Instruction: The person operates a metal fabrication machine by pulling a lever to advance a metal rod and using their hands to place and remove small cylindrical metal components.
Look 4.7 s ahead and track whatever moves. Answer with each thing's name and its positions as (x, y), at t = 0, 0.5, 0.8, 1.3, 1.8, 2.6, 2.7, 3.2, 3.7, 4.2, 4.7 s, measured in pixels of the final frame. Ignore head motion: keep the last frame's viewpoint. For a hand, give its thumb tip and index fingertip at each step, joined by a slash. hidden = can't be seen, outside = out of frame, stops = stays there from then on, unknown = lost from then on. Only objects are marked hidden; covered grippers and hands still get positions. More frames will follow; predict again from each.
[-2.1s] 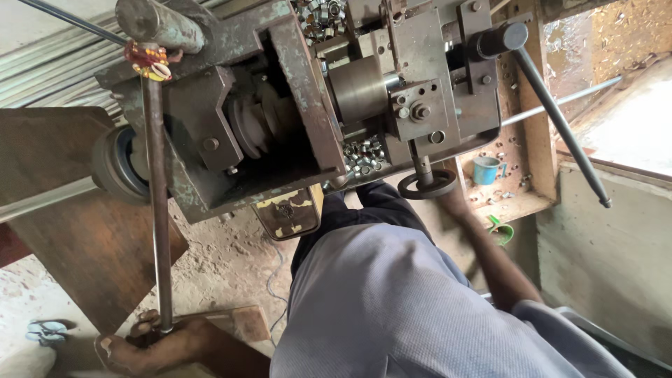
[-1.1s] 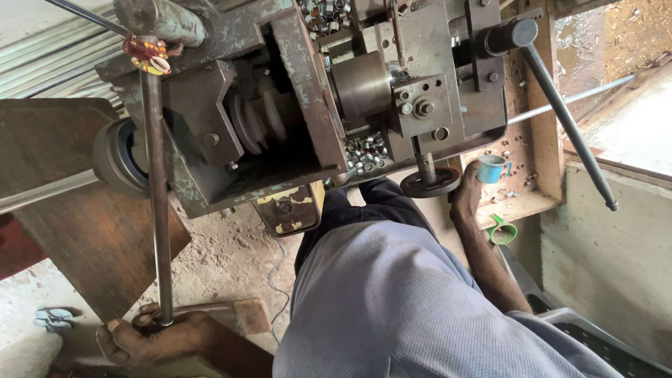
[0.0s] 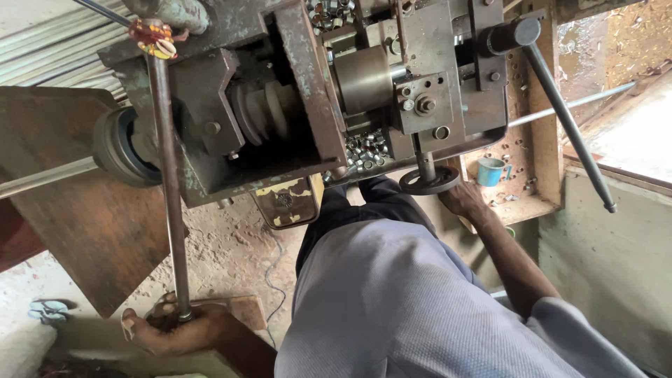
left hand: (171, 306)/(144, 322) (107, 325)/(115, 315) (115, 325)/(112, 312) (112, 320)/(118, 311) (110, 320)/(127, 310) (160, 312)/(130, 321) (105, 330)/(118, 304) (112, 319)/(122, 302) (108, 318)/(119, 300) stops
right hand: (435, 183)/(432, 173) (430, 182)/(430, 176) (463, 170)/(444, 192) (481, 164)/(459, 179) (454, 178)/(440, 203) (425, 183)/(420, 180) (415, 183)/(418, 181) (418, 202)/(413, 195) (479, 164)/(449, 179) (479, 161)/(456, 178) (424, 181)/(418, 183)

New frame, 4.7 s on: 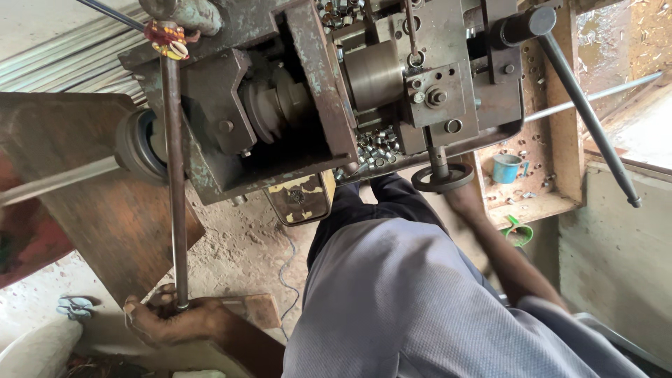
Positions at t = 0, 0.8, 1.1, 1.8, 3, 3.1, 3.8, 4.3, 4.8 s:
left hand: (129, 307)/(136, 290) (128, 317)/(135, 293) (133, 308)/(138, 295) (128, 311)/(140, 295) (131, 318)/(134, 297) (135, 327)/(141, 299) (124, 311)/(132, 293) (166, 288)/(138, 310) (123, 317)/(135, 296)
right hand: (437, 178)/(432, 180) (441, 201)/(438, 202) (424, 194)/(423, 196) (495, 159)/(471, 175) (418, 203)/(412, 203) (431, 184)/(425, 181) (426, 198)/(425, 193) (495, 163)/(462, 179) (495, 157)/(467, 173)

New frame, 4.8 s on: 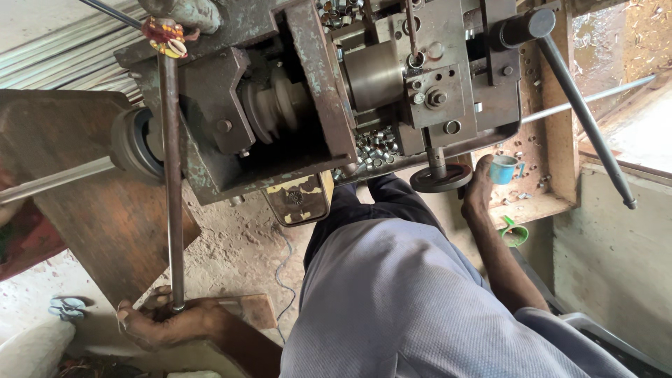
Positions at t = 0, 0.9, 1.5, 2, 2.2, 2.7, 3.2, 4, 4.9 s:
left hand: (119, 315)/(131, 294) (168, 308)/(134, 313) (153, 298)/(122, 309) (122, 315)/(125, 295) (123, 308)/(133, 299) (154, 301)/(127, 309) (121, 311)/(131, 295) (129, 316)/(131, 292) (127, 310)/(137, 294)
right hand: (492, 157)/(463, 174) (434, 184)/(428, 182) (431, 183)/(430, 185) (491, 164)/(461, 175) (492, 162)/(460, 181) (491, 157)/(465, 182) (458, 182)/(454, 179) (459, 191)/(452, 196) (496, 159)/(462, 176)

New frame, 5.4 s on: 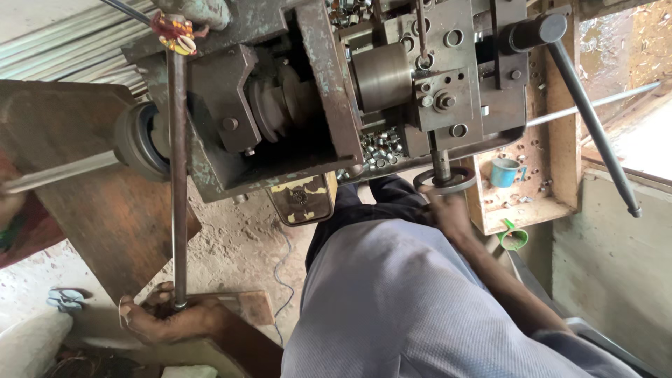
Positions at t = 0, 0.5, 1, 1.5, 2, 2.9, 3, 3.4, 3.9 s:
left hand: (128, 314)/(130, 289) (121, 314)/(125, 294) (121, 315)/(127, 290) (151, 309)/(125, 309) (146, 310)/(123, 302) (168, 286)/(129, 306) (150, 295)/(118, 305) (174, 296)/(144, 314) (177, 297)/(152, 307)
right hand: (428, 193)/(431, 194) (419, 203)/(417, 205) (430, 198)/(430, 202) (459, 179)/(448, 189) (496, 166)/(460, 177) (456, 182)/(450, 179) (459, 197)/(448, 203) (447, 183)/(441, 170) (433, 180)/(435, 177)

